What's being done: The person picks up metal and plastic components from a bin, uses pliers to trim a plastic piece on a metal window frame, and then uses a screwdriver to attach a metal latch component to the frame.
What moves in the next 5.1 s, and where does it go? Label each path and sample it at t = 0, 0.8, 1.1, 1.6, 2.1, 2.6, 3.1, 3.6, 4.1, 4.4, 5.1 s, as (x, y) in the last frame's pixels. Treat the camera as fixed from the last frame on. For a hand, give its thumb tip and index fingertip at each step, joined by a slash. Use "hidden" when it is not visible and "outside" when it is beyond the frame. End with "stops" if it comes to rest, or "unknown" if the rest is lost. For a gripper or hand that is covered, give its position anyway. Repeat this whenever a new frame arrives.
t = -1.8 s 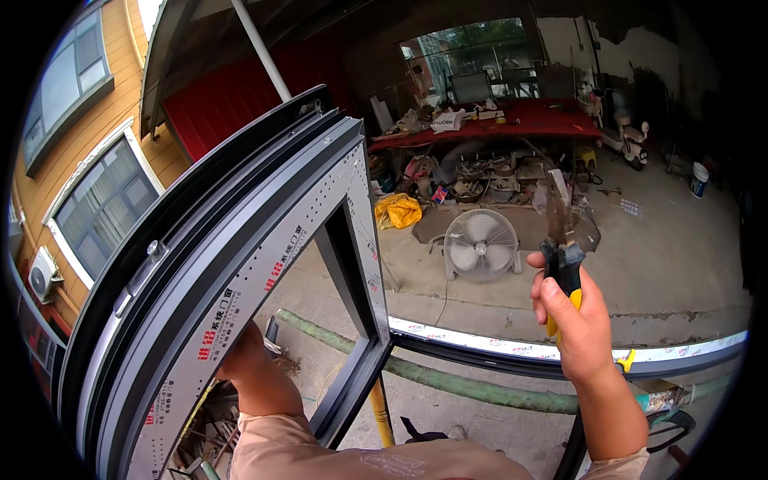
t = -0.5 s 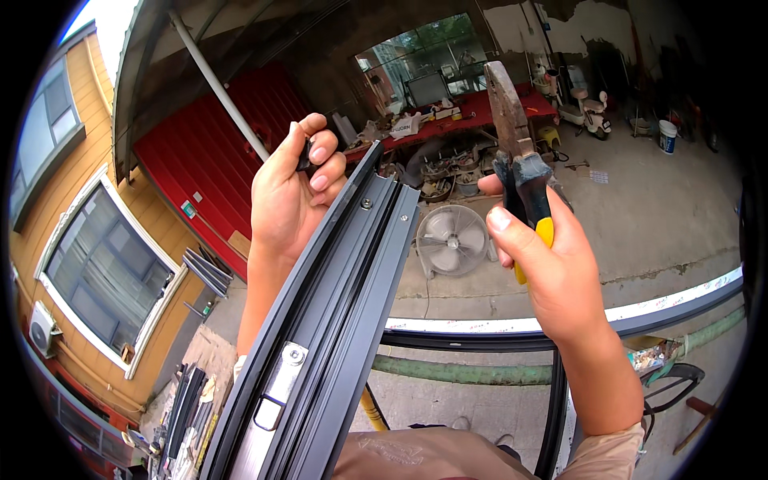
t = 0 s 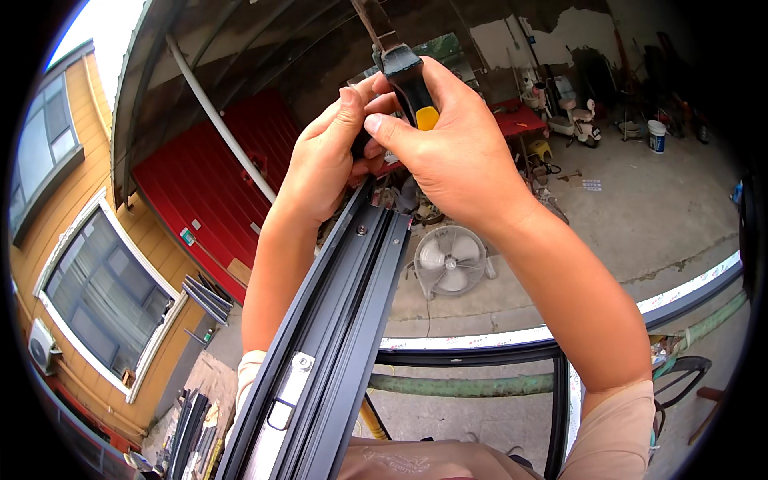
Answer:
pliers with black and yellow handles: (400, 62) (418, 67) (390, 114) (378, 125) (388, 111) (378, 118) (462, 181) (463, 171) (460, 180) (465, 167) (445, 192)
small black plastic corner piece: (360, 143) hidden hidden (372, 190) (373, 191) (370, 190) (377, 185) (378, 185) (378, 186) (379, 185) (377, 191)
left hand: (343, 79)/(388, 91) (357, 94)/(391, 102) (367, 136)/(398, 166) (378, 159)/(396, 166) (372, 157)/(391, 160) (371, 161)/(394, 162) (374, 159)/(390, 180) (371, 163)/(391, 179) (371, 162)/(391, 180) (370, 163)/(391, 181) (357, 161)/(385, 183)
right hand: (375, 118)/(379, 97) (399, 132)/(404, 110) (390, 171)/(396, 140) (386, 174)/(391, 139) (385, 172)/(388, 147) (386, 173)/(386, 140) (487, 210)/(480, 169) (489, 209)/(478, 166) (486, 208)/(474, 167) (488, 207)/(477, 163) (488, 210)/(472, 169)

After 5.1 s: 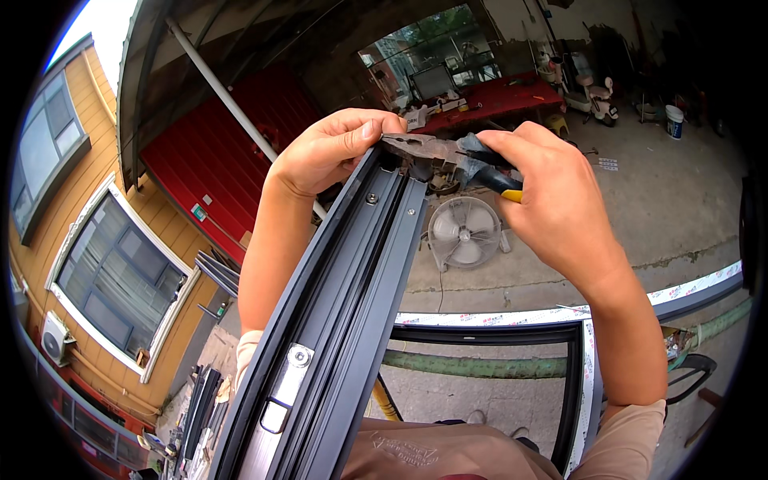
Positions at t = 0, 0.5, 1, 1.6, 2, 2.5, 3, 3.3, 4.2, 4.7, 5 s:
pliers with black and yellow handles: (466, 160) (473, 154) (465, 160) (474, 142) (462, 141) (472, 128) (506, 171) (524, 188) (595, 285) (676, 399) (613, 467)
hinged grey aluminium window sash: (330, 324) (330, 324) (327, 326) (327, 322) (321, 318) (274, 318) (214, 324) (220, 363) (299, 320) stops
left hand: (368, 125)/(400, 149) (374, 117)/(411, 122) (313, 276)/(296, 242) (312, 293)/(280, 267) (302, 283)/(275, 261) (251, 263)/(231, 248) (168, 258)/(165, 255) (143, 250)/(154, 255) (343, 309)/(352, 293) (448, 274)/(459, 270) (475, 253)/(479, 247)
right hand: (511, 181)/(495, 136) (515, 185)/(491, 146) (520, 165)/(491, 132) (521, 151)/(490, 122) (511, 147)/(480, 119) (499, 150)/(487, 115) (528, 193)/(525, 162) (535, 208)/(539, 178) (591, 307)/(602, 295) (664, 407)/(659, 413) (612, 459)/(610, 465)

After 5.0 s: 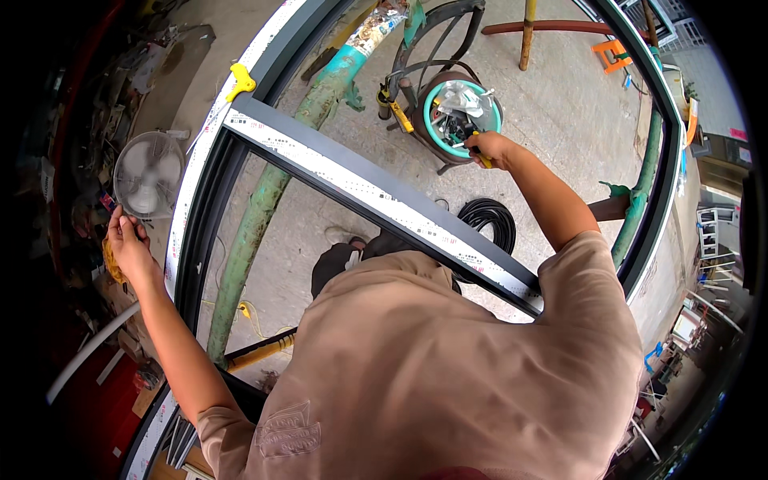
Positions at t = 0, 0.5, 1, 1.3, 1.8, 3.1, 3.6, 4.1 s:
pliers with black and yellow handles: (475, 146) (478, 112) (457, 122) stops
yellow T-handle screwdriver: (240, 83) (240, 83) (240, 83) (240, 83) (251, 74) (270, 106) (201, 111) (205, 121)
dark metal latch component: hidden hidden hidden (147, 212) (157, 196) (170, 127) (189, 118) (186, 127)
left hand: (123, 217)/(122, 206) (129, 220)/(126, 210) (145, 215)/(135, 206) (152, 202)/(145, 195) (163, 185)/(159, 176) (146, 120)/(180, 114) (165, 105)/(201, 107) (157, 110)/(202, 111)
right hand: (464, 143)/(469, 148) (474, 127)/(485, 128) (443, 93)/(448, 87) (304, 70)/(290, 49) (258, 76)/(260, 65) (249, 109)/(268, 96) (198, 125)/(181, 96) (201, 136)/(185, 110)

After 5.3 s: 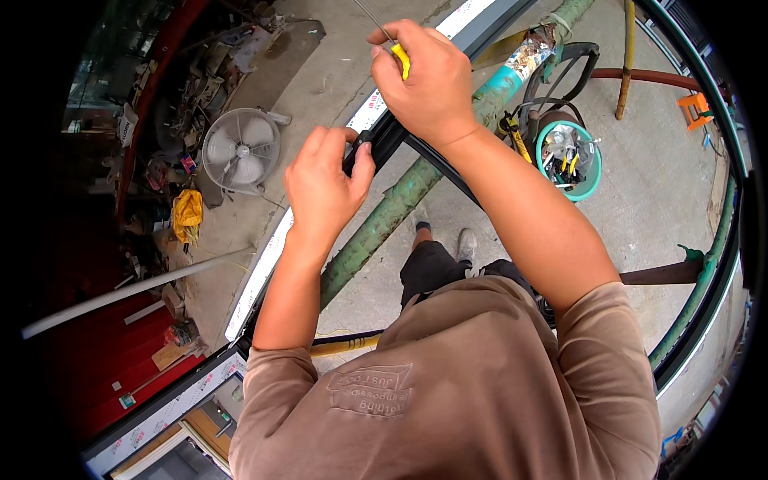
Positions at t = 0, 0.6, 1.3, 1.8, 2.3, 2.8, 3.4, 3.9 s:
yellow T-handle screwdriver: (401, 58) (390, 57) (387, 67) (386, 70) (383, 71) (379, 70) stops
left hand: (363, 147)/(352, 144) (369, 149)/(359, 143) (368, 155)/(364, 147) (367, 152)/(355, 138) (367, 147)/(355, 133) (377, 150)/(375, 135) (370, 142)/(364, 124) (363, 142)/(359, 130)
right hand: (380, 54)/(378, 44) (376, 54)/(375, 46) (365, 67)/(365, 60) (366, 66)/(368, 62) (362, 69)/(366, 64) stops

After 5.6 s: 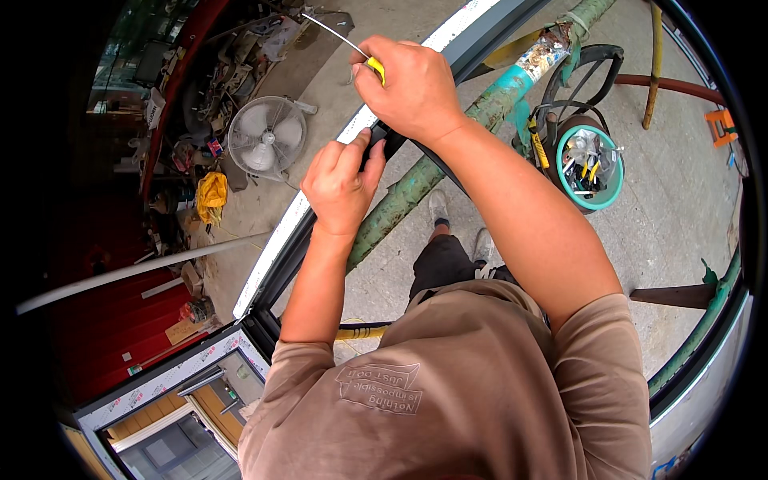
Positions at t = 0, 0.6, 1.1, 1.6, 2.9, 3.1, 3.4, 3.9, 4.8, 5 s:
yellow T-handle screwdriver: (376, 68) (382, 64) (424, 32) (422, 35) (412, 92) (383, 110) (388, 105) (379, 105) (388, 95) (391, 91)
dark metal latch component: (374, 137) (375, 132) (391, 118) (394, 118) (411, 113) stops
left hand: (376, 145)/(367, 137) (382, 135)/(351, 114) (394, 128)/(359, 115) (396, 129)/(365, 118) (410, 124)/(384, 109) stops
right hand: (357, 70)/(363, 64) (362, 66)/(364, 59) (400, 17)/(407, 21) (388, 39)/(415, 12) (411, 104)/(407, 90) (398, 102)/(401, 95) (391, 107)/(398, 93) (375, 114)/(381, 90) (354, 84)/(390, 74) (360, 77)/(391, 68)

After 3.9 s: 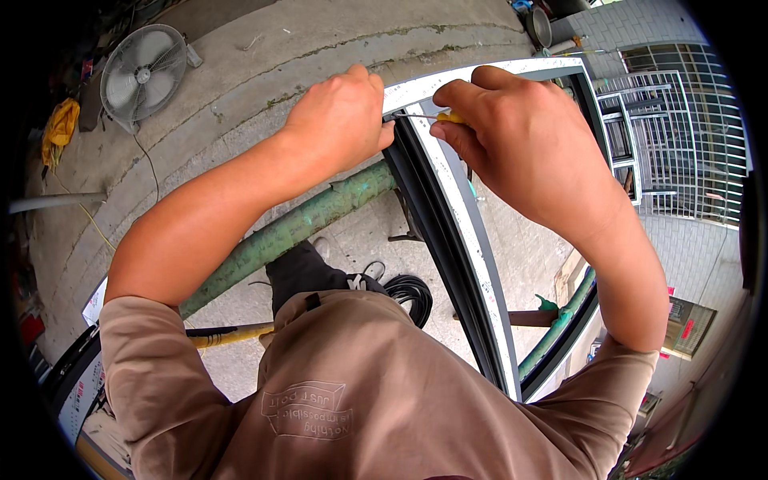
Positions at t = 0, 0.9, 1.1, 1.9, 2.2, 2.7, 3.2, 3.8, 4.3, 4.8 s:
yellow T-handle screwdriver: (450, 118) (456, 113) (459, 111) (455, 88) (453, 87) (465, 126) (467, 126) (458, 114) (434, 104) (459, 123)
right hand: (445, 123)/(457, 106) (445, 85)/(458, 94) (454, 83)/(462, 90) (445, 82)/(461, 83) (448, 86)/(460, 81) (478, 149)/(446, 90) (450, 103)/(452, 88) (467, 106)/(467, 80) (450, 108)/(486, 121) (482, 144)/(462, 118)

